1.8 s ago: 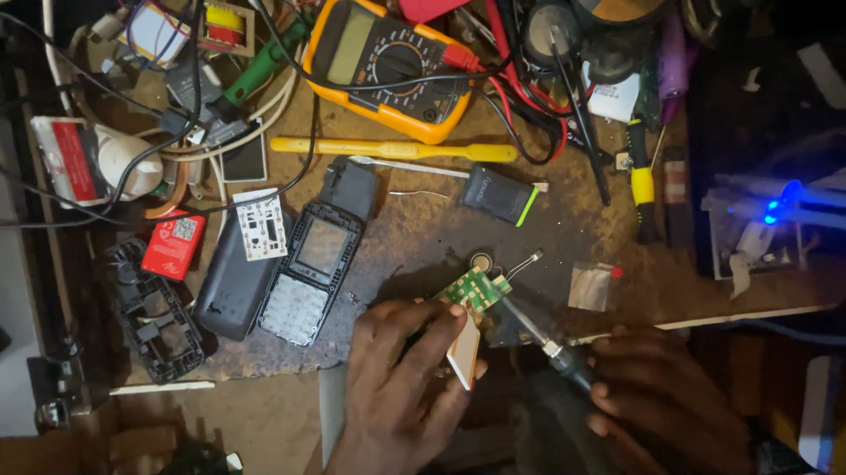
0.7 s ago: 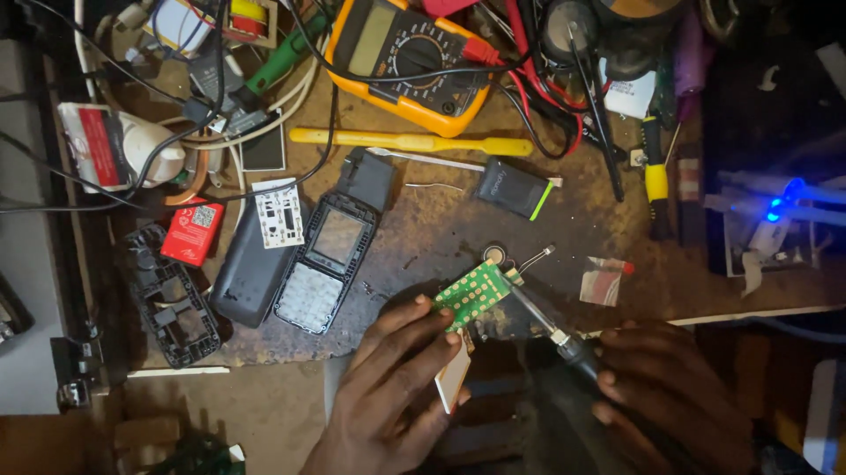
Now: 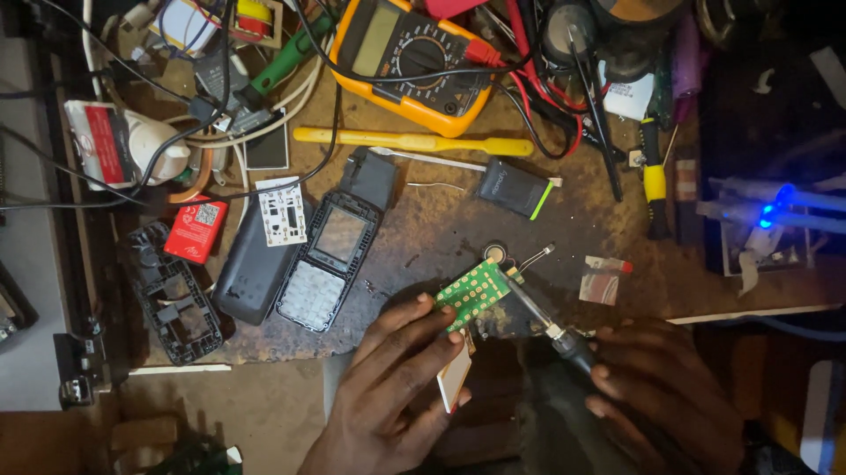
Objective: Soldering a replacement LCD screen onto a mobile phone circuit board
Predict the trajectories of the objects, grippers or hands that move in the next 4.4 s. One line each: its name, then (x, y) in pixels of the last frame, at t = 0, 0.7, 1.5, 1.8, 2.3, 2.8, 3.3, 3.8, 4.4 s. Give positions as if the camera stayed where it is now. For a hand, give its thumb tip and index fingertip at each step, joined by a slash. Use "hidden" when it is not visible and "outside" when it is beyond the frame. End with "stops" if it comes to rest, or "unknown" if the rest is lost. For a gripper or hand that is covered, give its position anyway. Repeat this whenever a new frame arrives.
black-handled soldering iron: (570, 346) (572, 348) (573, 352) (574, 353) (576, 354) (581, 355) (587, 352) (577, 345) (583, 356)
small LCD screen with red tab and yellow-striped back: (455, 372) (455, 373) (451, 373) (451, 372) (452, 372) (451, 373) (451, 373) (450, 374) (413, 366)
left hand: (468, 392)/(458, 342) (466, 393)/(457, 341) (465, 389)/(455, 338) (466, 389)/(456, 337) (466, 388)/(454, 338) (465, 390)/(456, 338) (463, 392)/(455, 338) (464, 392)/(454, 341) (433, 396)/(412, 330)
right hand: (586, 405)/(598, 375) (589, 408)/(600, 380) (592, 409)/(604, 383) (595, 407)/(605, 383) (598, 411)/(609, 385) (599, 411)/(611, 383) (610, 408)/(619, 382) (597, 404)/(609, 375) (614, 417)/(619, 381)

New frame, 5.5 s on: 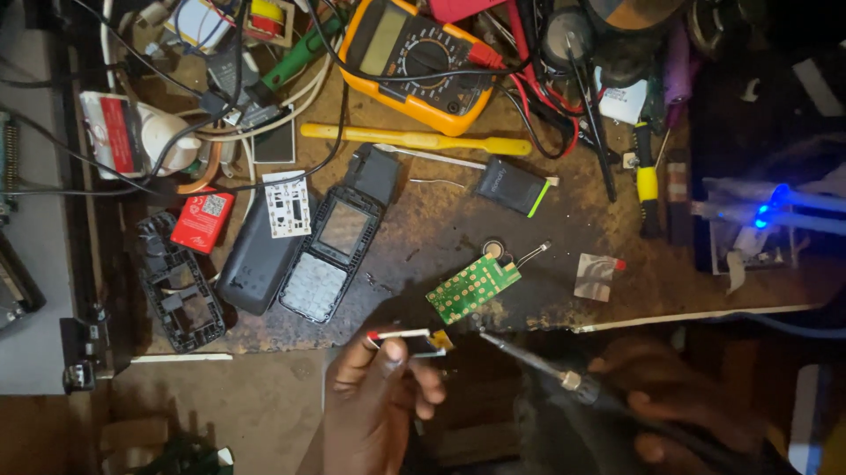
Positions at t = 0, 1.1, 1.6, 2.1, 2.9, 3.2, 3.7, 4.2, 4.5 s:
black-handled soldering iron: (590, 391) (562, 390) (560, 392) (561, 394) (563, 400) (562, 400) (561, 406) stops
right hand: (644, 447)/(634, 402) (620, 440)/(604, 398) (617, 442)/(601, 401) (618, 443)/(601, 400) (621, 447)/(604, 405) (618, 449)/(603, 409) (609, 448)/(601, 419) stops

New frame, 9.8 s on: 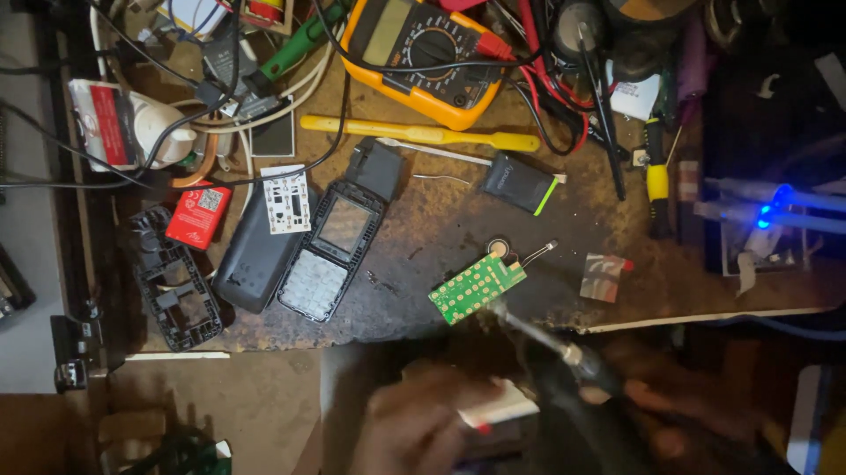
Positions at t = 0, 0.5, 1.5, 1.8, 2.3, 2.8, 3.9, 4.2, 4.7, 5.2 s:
black-handled soldering iron: (590, 367) (541, 376) (588, 391) (585, 394) (583, 397) (580, 398) (579, 401) (578, 400) (581, 404) (587, 405)
small LCD screen with red tab and yellow-striped back: (498, 404) (519, 399) (417, 373) stops
left hand: (475, 413)/(498, 406) (523, 417)/(514, 378) (412, 413)/(434, 341) (412, 417)/(435, 343) stops
right hand: (642, 411)/(606, 372) (583, 449)/(559, 425) (656, 424)/(637, 381) (652, 431)/(631, 384) (645, 433)/(628, 387) (640, 438)/(628, 394) (636, 442)/(625, 398) (634, 438)/(624, 398) (640, 444)/(624, 402) (647, 443)/(630, 406)

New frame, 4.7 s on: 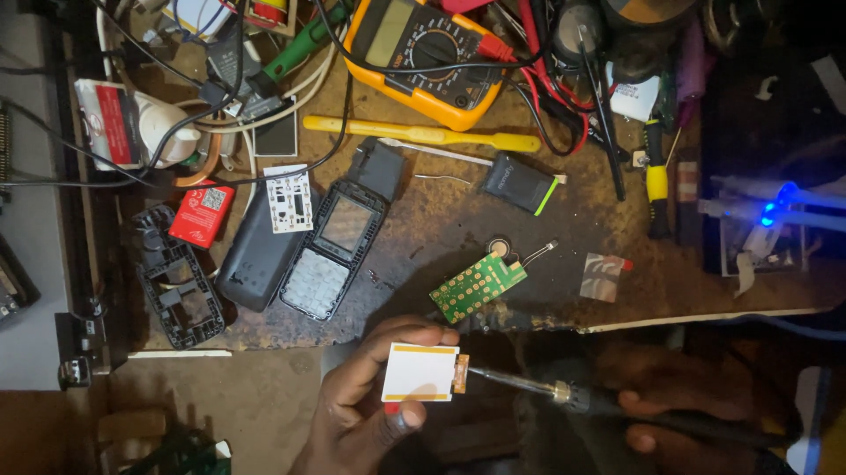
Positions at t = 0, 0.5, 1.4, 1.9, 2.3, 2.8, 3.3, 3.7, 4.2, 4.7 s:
black-handled soldering iron: (582, 398) (588, 399) (583, 407) (604, 380) (603, 339) (596, 335) (617, 313) (666, 296) (775, 294) (764, 297)
small LCD screen with red tab and yellow-striped back: (420, 372) (423, 372) (427, 373) (424, 371) (419, 359) (431, 349) (434, 307) (461, 225) (452, 229) (452, 229)
small LCD screen with printed white back: (633, 96) (633, 96) (633, 96) (633, 96) (633, 96) (633, 96) (633, 96) (633, 96) (660, 109) (692, 124)
left hand: (416, 409)/(438, 338) (420, 411)/(440, 338) (424, 413)/(446, 338) (423, 407)/(443, 336) (421, 396)/(434, 331) (441, 396)/(440, 324) (460, 355)/(426, 283) (500, 242)/(452, 204) (632, 107)/(639, 100) (679, 156)/(699, 91)
right hand: (641, 439)/(624, 396) (648, 438)/(631, 400) (646, 446)/(628, 407) (683, 422)/(662, 375) (653, 352)/(615, 364) (673, 411)/(642, 343) (691, 395)/(658, 322) (737, 389)/(714, 316) (827, 422)/(804, 321) (819, 427)/(805, 330)

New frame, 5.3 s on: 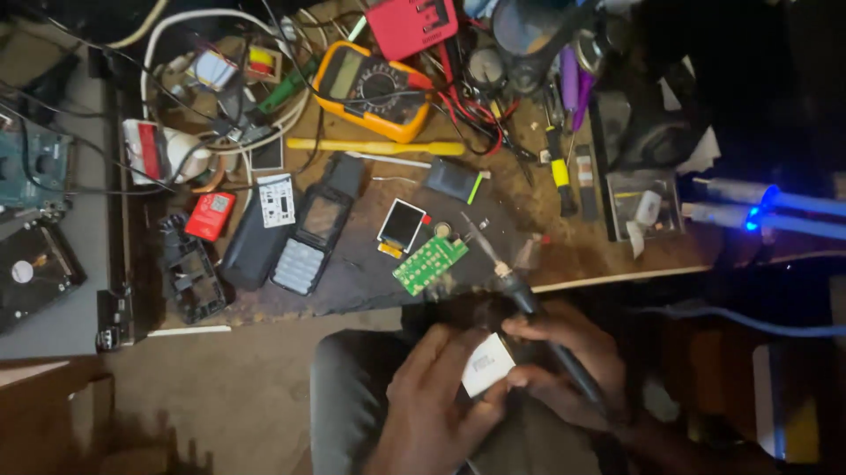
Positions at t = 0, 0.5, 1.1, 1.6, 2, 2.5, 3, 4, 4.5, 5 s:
black-handled soldering iron: (516, 286) (527, 274) (528, 264) (537, 283) (528, 280) (522, 291) (510, 285) (505, 277) stops
small LCD screen with printed white back: (486, 365) (483, 344) (471, 339) (434, 259) (435, 249) stops
left hand: (504, 378)/(489, 334) (494, 364)/(475, 313) (490, 357)/(463, 312) (449, 271)/(428, 234) (452, 263)/(425, 231) stops
right hand: (519, 373)/(518, 330) (523, 343)/(521, 323) (532, 343)/(536, 309) (570, 335)/(570, 289) (553, 321)/(555, 280) (551, 338)/(553, 297) (536, 329)/(534, 292) (528, 321)/(527, 289) stops

